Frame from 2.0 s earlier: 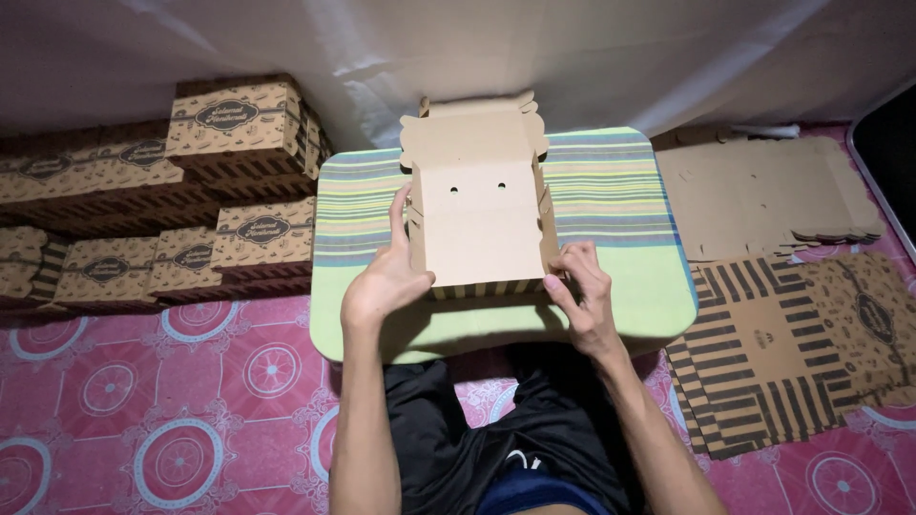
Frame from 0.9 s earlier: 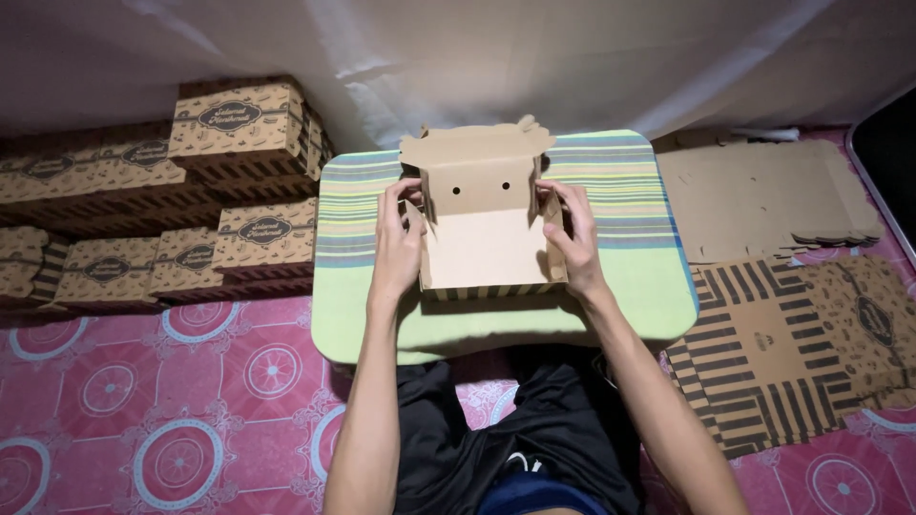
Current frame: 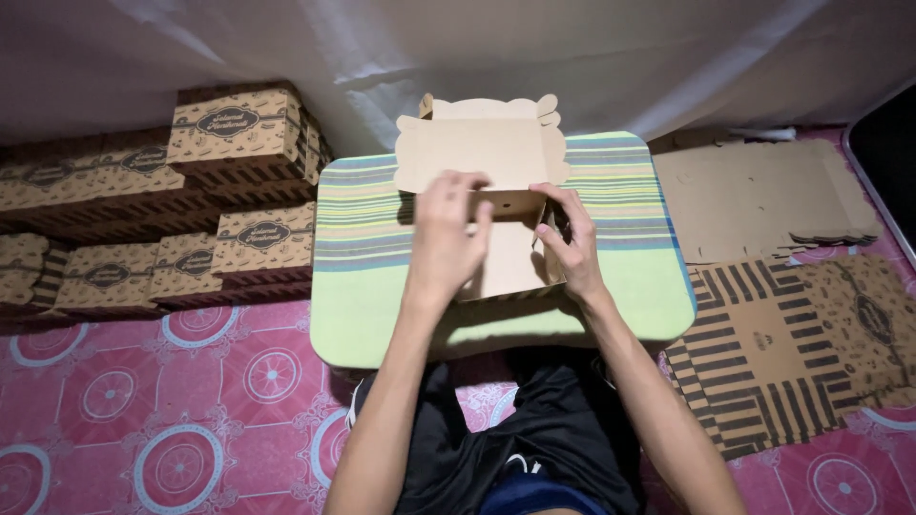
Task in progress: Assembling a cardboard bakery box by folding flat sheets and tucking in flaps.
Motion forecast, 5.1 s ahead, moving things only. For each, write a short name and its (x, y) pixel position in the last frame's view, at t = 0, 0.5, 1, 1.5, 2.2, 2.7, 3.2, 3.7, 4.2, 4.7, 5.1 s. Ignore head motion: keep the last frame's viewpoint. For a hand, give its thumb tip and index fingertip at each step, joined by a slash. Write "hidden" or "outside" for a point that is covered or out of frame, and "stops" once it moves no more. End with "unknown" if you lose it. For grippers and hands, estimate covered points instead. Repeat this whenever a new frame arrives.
left hand: (489, 207)/(487, 184) (539, 210)/(528, 211) (532, 210)/(526, 212) (534, 208)/(526, 211) (537, 207)/(533, 208) (539, 208)/(528, 211) stops
right hand: (534, 228)/(532, 185) (538, 223)/(544, 177) (561, 216)/(558, 205) (566, 213)/(567, 206) (563, 216)/(563, 208) (559, 217)/(547, 208) (567, 218)/(553, 206) (569, 220)/(555, 207) (570, 220)/(555, 206) (566, 220)/(552, 205) (577, 215)/(578, 185)

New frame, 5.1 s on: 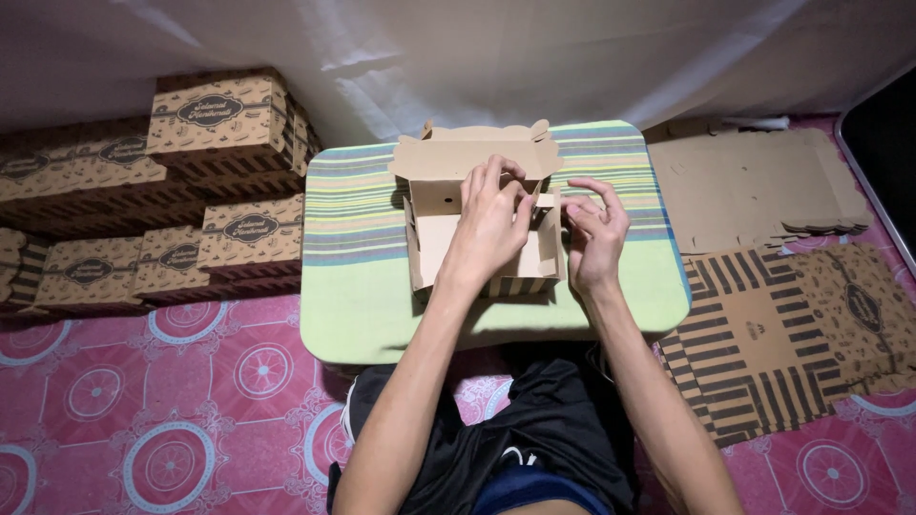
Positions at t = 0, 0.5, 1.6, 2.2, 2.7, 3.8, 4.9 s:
left hand: (529, 201)/(523, 207) (541, 207)/(530, 213) (535, 235)/(530, 215) (547, 283)/(533, 212) (493, 201)/(479, 196) (402, 226)/(393, 200) (416, 222)/(407, 206)
right hand: (569, 205)/(571, 175) (561, 203)/(560, 190) (550, 212)/(542, 193) (551, 217)/(543, 193) (557, 206)/(553, 189) (448, 234)/(424, 219) (445, 243)/(418, 225)

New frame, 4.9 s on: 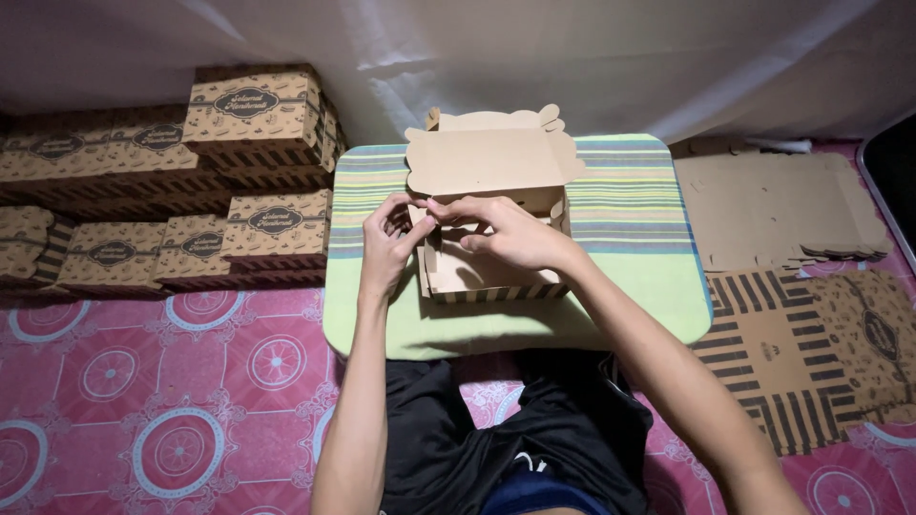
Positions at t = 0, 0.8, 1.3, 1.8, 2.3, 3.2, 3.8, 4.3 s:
brown cardboard bakery box: (492, 210) (489, 212) (490, 211) (493, 215) (485, 212) (485, 213) (482, 203) (509, 128)
left hand: (436, 219)/(428, 204) (446, 227)/(424, 186) (442, 233)/(429, 191) (429, 230)/(416, 179) (429, 230)/(415, 182) (438, 250)/(414, 206) (426, 267)/(412, 210) (500, 242)/(441, 208)
right hand: (464, 242)/(439, 222) (463, 242)/(428, 209) (434, 220)/(437, 238) (444, 223)/(443, 234) (522, 198)/(529, 217) (534, 236)/(553, 197) (533, 246)/(551, 206) (532, 211)/(575, 203)

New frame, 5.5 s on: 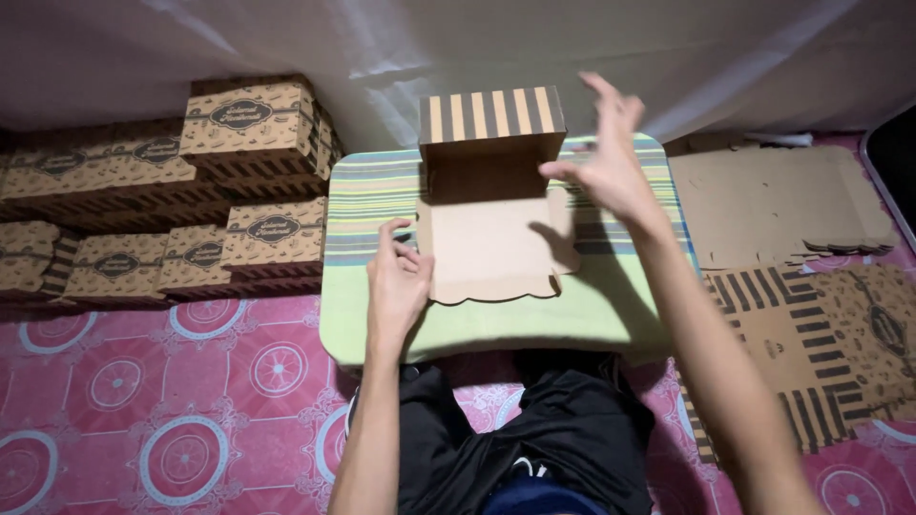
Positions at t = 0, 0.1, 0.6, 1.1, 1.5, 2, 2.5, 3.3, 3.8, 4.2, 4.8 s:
left hand: (426, 264)/(409, 221) (423, 260)/(410, 223) (430, 263)/(427, 227) (466, 261)/(457, 249) (546, 279)/(535, 241) (525, 290)/(528, 254) (538, 280)/(529, 249) (541, 279)/(527, 249) (541, 280)/(526, 249) (537, 282)/(526, 251) (527, 284)/(527, 246)
right hand: (532, 171)/(583, 72) (574, 182)/(611, 124) (560, 281)/(546, 250) (548, 283)/(549, 279) (545, 284)/(556, 281) (514, 257)/(528, 193) (518, 309)/(545, 239) (576, 246)/(570, 190) (548, 285)/(539, 243) (538, 247)/(527, 215) (540, 246)/(526, 212)

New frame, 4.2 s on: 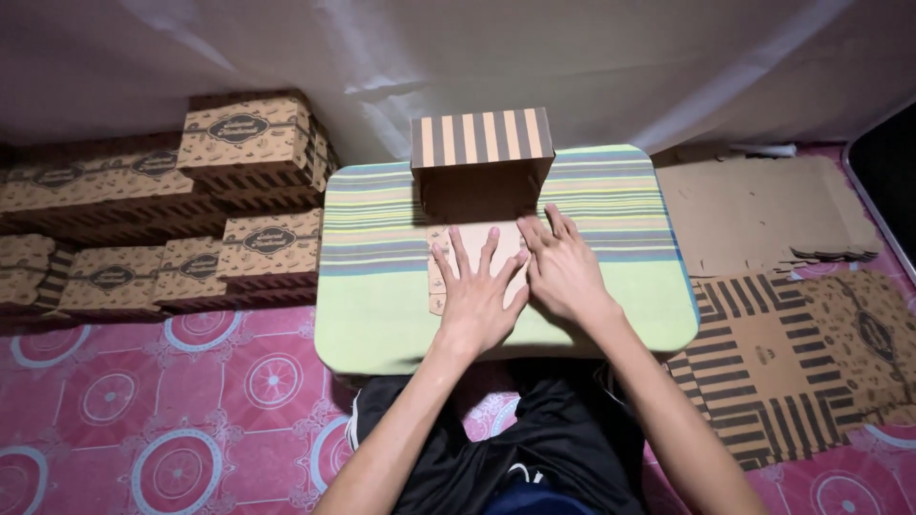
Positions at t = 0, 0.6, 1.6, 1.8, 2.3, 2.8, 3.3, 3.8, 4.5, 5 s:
brown cardboard bakery box: (482, 209) (482, 209) (483, 206) (484, 206) (481, 209) (481, 207) (482, 208) (481, 205) (500, 194) (524, 168)
left hand: (530, 290)/(520, 259) (520, 292)/(521, 254) (435, 245)/(433, 214) (457, 258)/(451, 220) (440, 276)/(441, 239) (437, 302)/(438, 262) (435, 258)/(439, 224) (465, 309)/(439, 286) (507, 310)/(488, 277) (439, 297)/(428, 265)
right hand: (531, 255)/(520, 224) (533, 255)/(519, 221) (441, 299)/(444, 240) (447, 293)/(448, 245) (442, 301)/(444, 244) (444, 302)/(445, 246) (446, 301)/(449, 249) (536, 275)/(534, 258) (548, 297)/(554, 262) (627, 182)/(660, 64)

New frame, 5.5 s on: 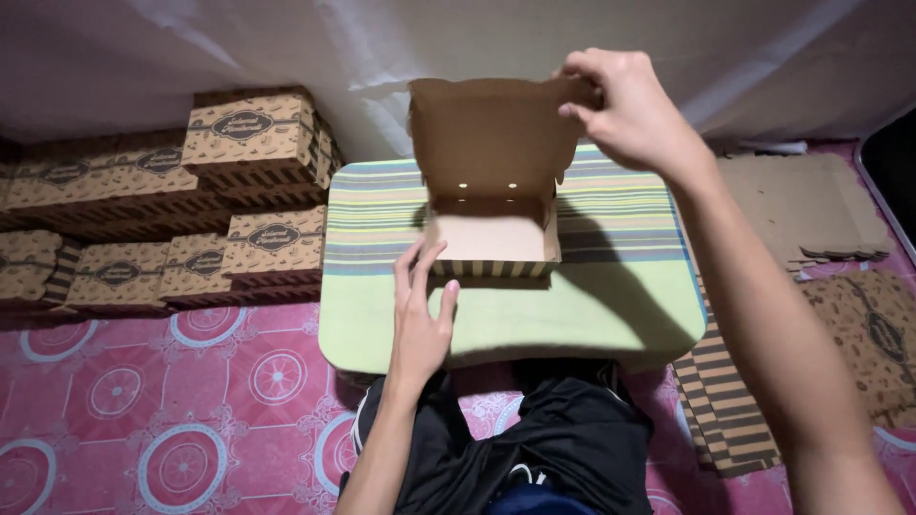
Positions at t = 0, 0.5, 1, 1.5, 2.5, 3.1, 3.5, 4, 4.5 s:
brown cardboard bakery box: (494, 186) (496, 201) (492, 189) (520, 196) (551, 207) (491, 191) stops
left hand: (455, 286)/(445, 244) (454, 286)/(438, 252) (437, 194)/(402, 161) (518, 275)/(490, 307) (447, 247)/(443, 220) (448, 285)/(434, 256) (542, 314)/(542, 280) (550, 280)/(548, 256) (542, 282)/(541, 265)
right hand: (570, 112)/(561, 85) (592, 143)/(563, 117) (574, 109)/(567, 95) (440, 112)/(456, 60) (559, 301)/(569, 270) (566, 270)/(560, 253) (552, 296)/(549, 282) (554, 285)/(549, 277) (552, 291)/(554, 272)

